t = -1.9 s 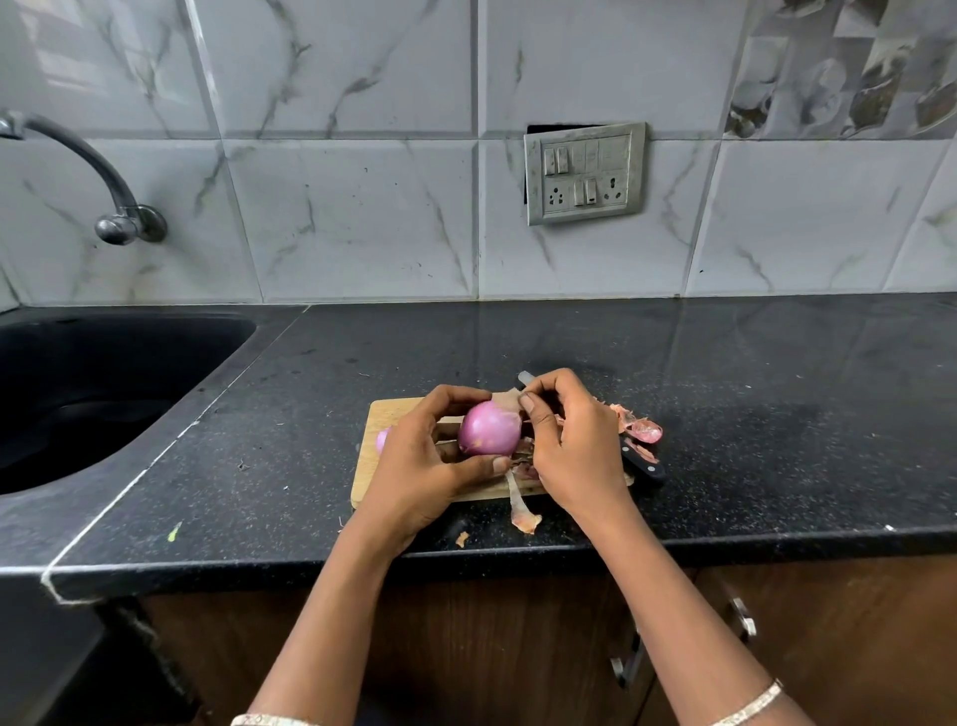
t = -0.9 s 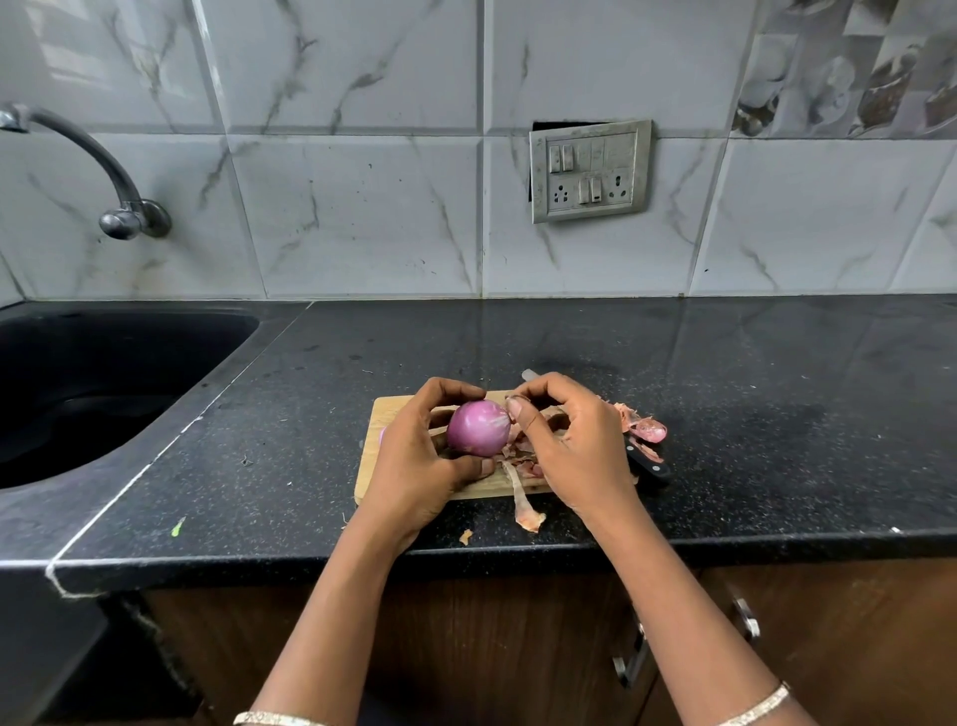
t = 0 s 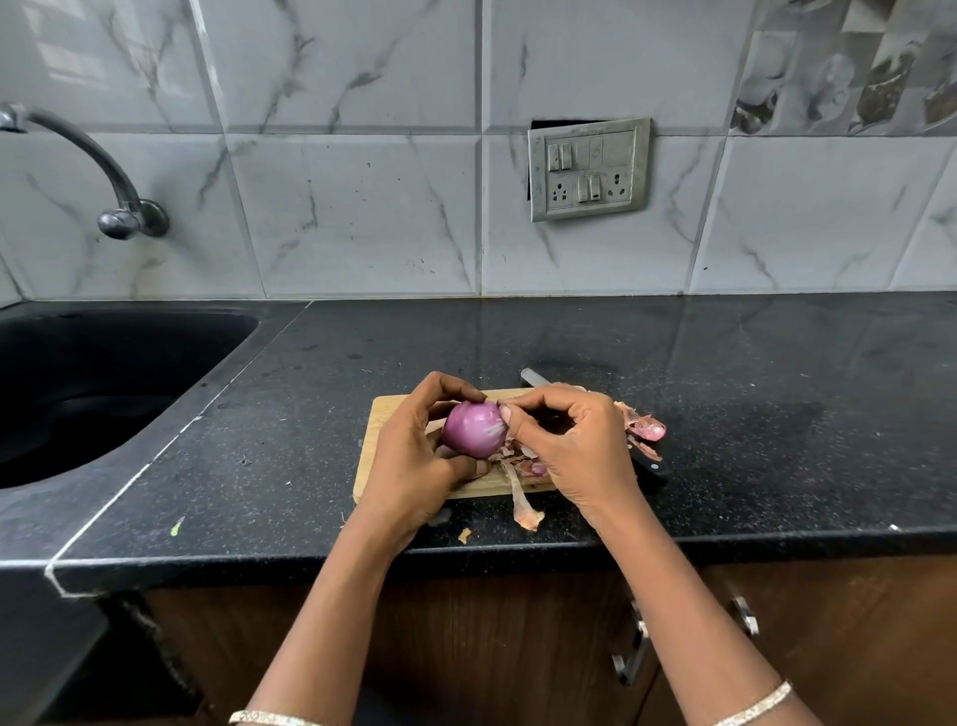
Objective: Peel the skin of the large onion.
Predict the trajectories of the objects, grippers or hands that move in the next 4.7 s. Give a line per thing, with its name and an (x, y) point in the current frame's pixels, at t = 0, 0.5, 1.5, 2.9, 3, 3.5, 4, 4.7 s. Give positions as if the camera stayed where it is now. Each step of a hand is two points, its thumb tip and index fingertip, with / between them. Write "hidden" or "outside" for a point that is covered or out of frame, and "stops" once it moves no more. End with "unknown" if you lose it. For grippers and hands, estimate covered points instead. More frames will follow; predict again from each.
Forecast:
left hand: (484, 472)/(479, 406) (491, 469)/(471, 400) (493, 470)/(486, 403) (505, 455)/(486, 387) (511, 450)/(487, 384) (507, 450)/(486, 387) stops

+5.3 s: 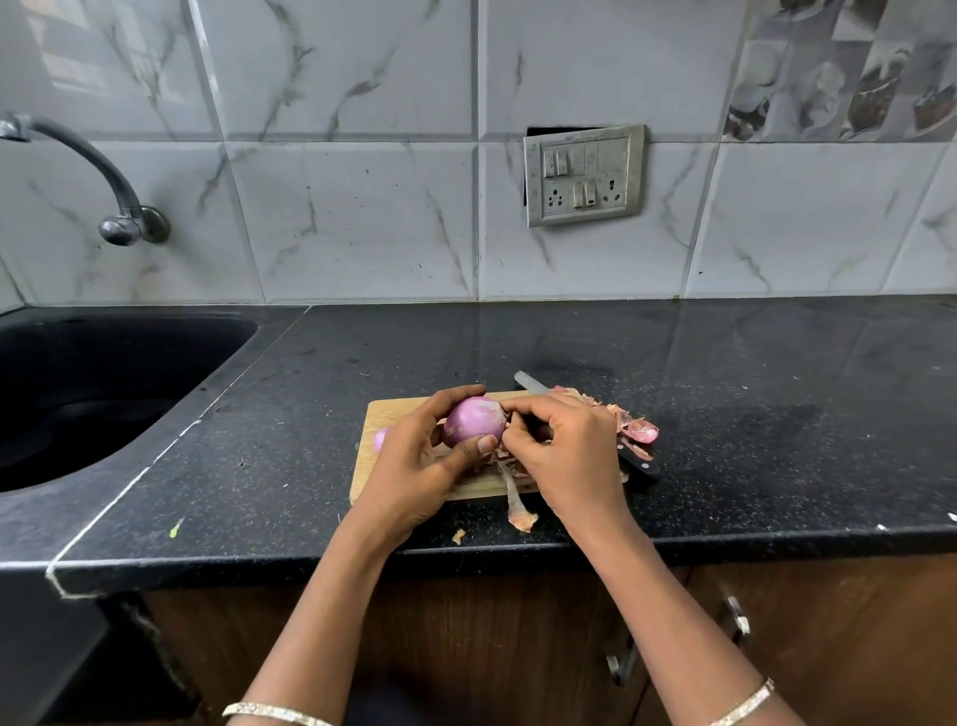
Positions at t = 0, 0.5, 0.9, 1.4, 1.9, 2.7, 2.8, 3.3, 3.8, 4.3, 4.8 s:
left hand: (493, 441)/(486, 392) (494, 437)/(481, 392) (500, 459)/(474, 400) (499, 459)/(475, 400) (501, 449)/(481, 388) (469, 406)/(481, 384) (467, 403)/(482, 385) (466, 408)/(483, 394) (464, 402)/(483, 391) (455, 397)/(484, 395) (451, 390)/(471, 389)
right hand: (519, 415)/(502, 401) (512, 411)/(505, 400) (502, 415)/(495, 402) (512, 415)/(500, 405) (506, 416)/(501, 405) (506, 412)/(502, 400) (504, 413)/(500, 402) (502, 419)/(497, 411) (512, 412)/(498, 404) (501, 419)/(497, 410) (500, 412)/(496, 400)

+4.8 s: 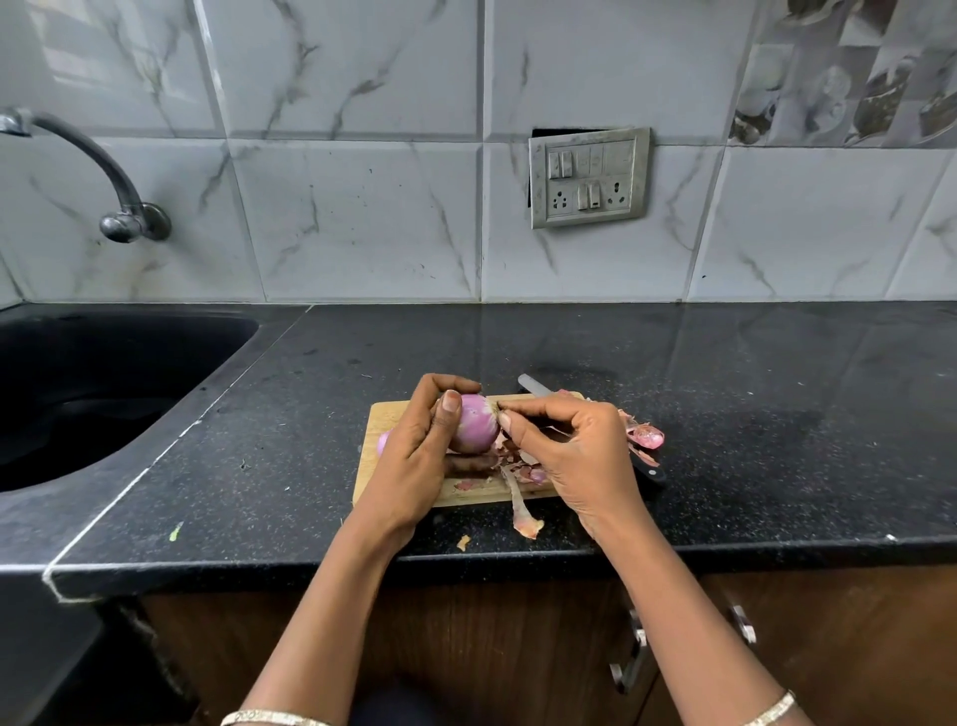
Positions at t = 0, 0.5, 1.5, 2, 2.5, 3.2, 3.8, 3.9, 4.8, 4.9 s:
left hand: (457, 393)/(477, 392) (502, 444)/(489, 389) (497, 442)/(480, 398) (493, 436)/(476, 394) (487, 426)/(482, 394) (470, 408)/(481, 383) (493, 423)/(492, 390) (502, 434)/(486, 388) (500, 451)/(483, 371) (498, 453)/(479, 380)
right hand: (506, 416)/(502, 404) (512, 417)/(505, 411) (510, 415)/(504, 411) (528, 417)/(509, 399) (513, 419)/(507, 408) (518, 410)/(512, 399) (519, 413)/(513, 405) (525, 407)/(519, 407) (551, 419)/(529, 397) (571, 423)/(536, 384)

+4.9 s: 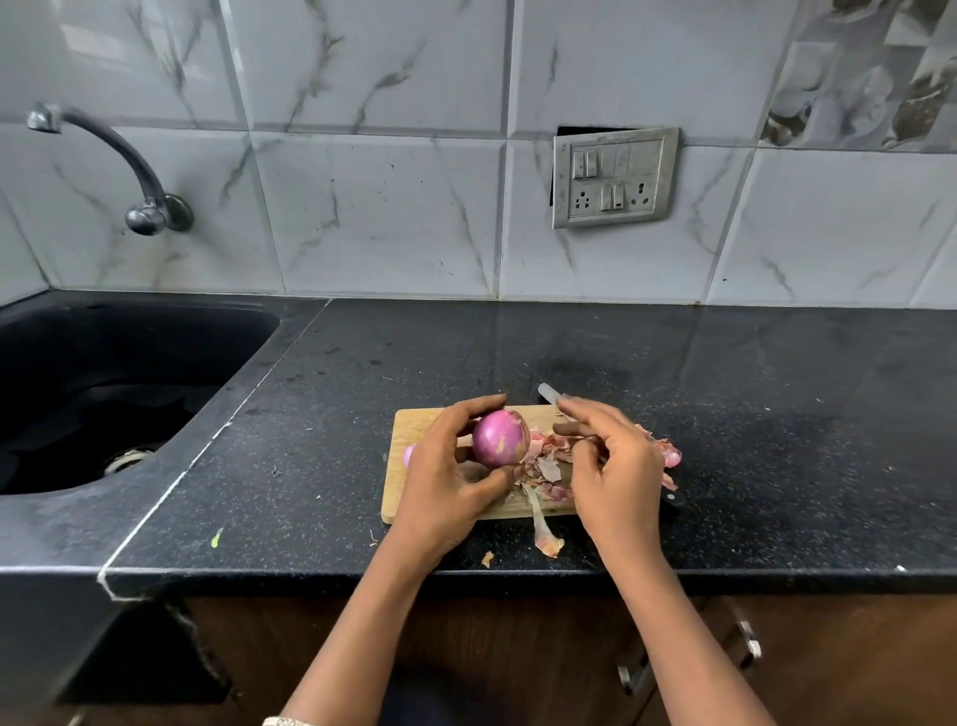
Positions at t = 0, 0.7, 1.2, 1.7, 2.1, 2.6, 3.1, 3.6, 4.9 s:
large red onion: (501, 437) (511, 431) (529, 427) (531, 427) (529, 434) (495, 431) (492, 445) stops
left hand: (521, 472)/(505, 400) (504, 466)/(495, 409) (500, 444)/(501, 424) (499, 437)/(501, 430) (514, 462)/(515, 402) (519, 449)/(500, 401) (522, 461)/(505, 400) (518, 469)/(508, 414) (525, 471)/(504, 412)
right hand: (593, 444)/(560, 405) (490, 446)/(510, 403) (546, 409)/(524, 415) (551, 405)/(521, 422) (546, 390)/(530, 412) (528, 424)/(524, 408) (527, 442)/(525, 431) (530, 452)/(528, 434) (533, 450)/(530, 438)

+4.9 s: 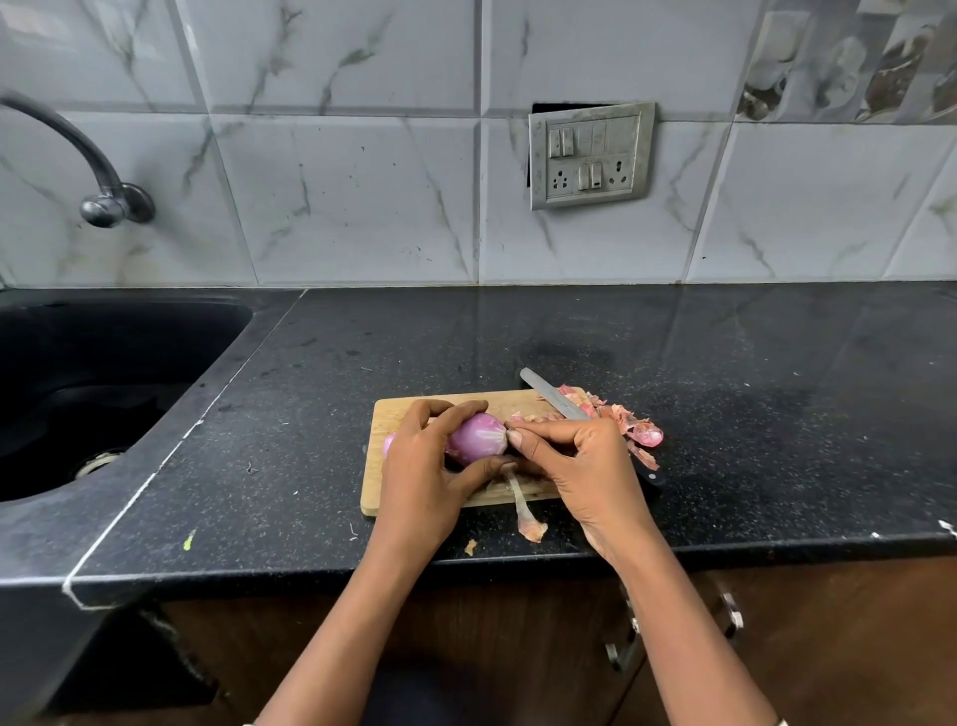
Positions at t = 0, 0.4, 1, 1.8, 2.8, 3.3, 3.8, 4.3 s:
left hand: (507, 457)/(484, 399) (509, 460)/(489, 403) (506, 452)/(479, 394) (508, 457)/(483, 396) (511, 451)/(484, 392) (498, 436)/(489, 391) stops
right hand: (514, 436)/(511, 424) (515, 437)/(510, 427) (513, 442)/(511, 424) (513, 439)/(511, 427) (528, 435)/(525, 410) (512, 427)/(507, 407) (511, 425)/(505, 408) (533, 418)/(523, 403)

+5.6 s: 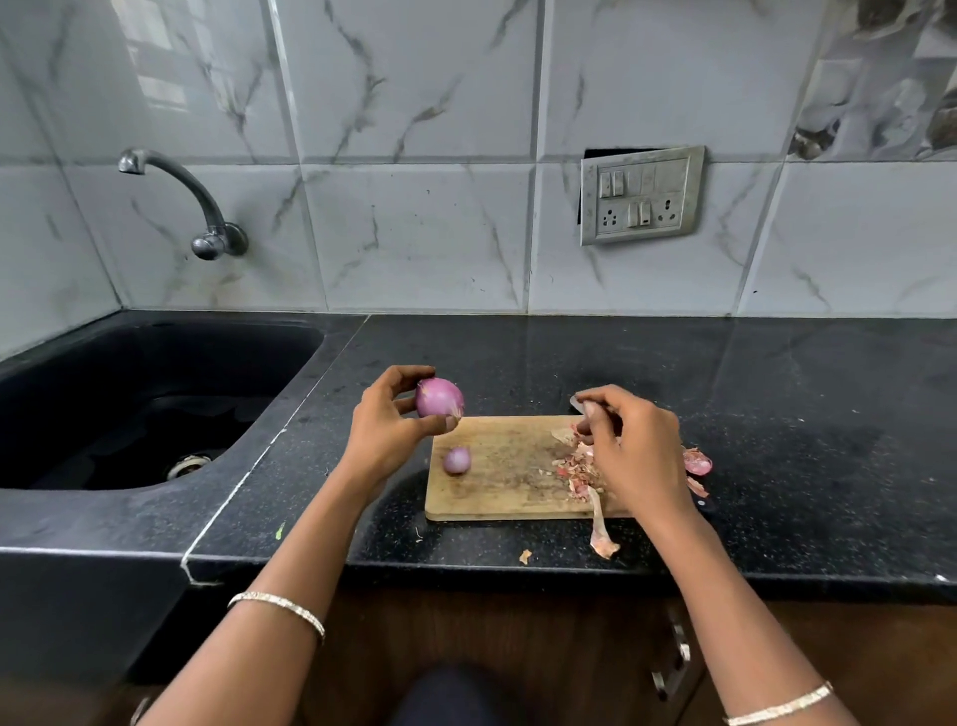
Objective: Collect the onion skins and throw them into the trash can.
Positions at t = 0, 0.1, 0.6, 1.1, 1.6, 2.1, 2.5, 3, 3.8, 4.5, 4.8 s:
large red onion: (440, 400) (448, 407) (460, 421) stops
black-handled knife: (577, 403) (577, 403) (577, 403) (643, 439) (644, 418) (637, 442) (643, 473) (722, 471) (834, 476) stops
pile of onion skins: (580, 464) (580, 464) (580, 464) (580, 464) (580, 464) (580, 464) (580, 464) (580, 464) (580, 464) (628, 461) (633, 467)
left hand: (453, 429)/(432, 377) (464, 435)/(444, 385) (484, 411)/(465, 395) (483, 406)/(457, 400) (548, 429)/(525, 379) (594, 427)/(588, 397) (576, 456)/(577, 441) (534, 430)/(550, 428) (615, 505)/(547, 419) (616, 524)/(558, 450) (613, 522)/(557, 426)
right hand: (592, 406)/(576, 398) (609, 412)/(583, 405) (656, 442)/(653, 423) (662, 448)/(670, 432) (687, 427)/(671, 434) (673, 435)/(651, 439) (670, 452)/(646, 444) (781, 456)/(751, 459) (691, 428)/(691, 420) (664, 451)/(657, 476) (683, 510)/(690, 437)

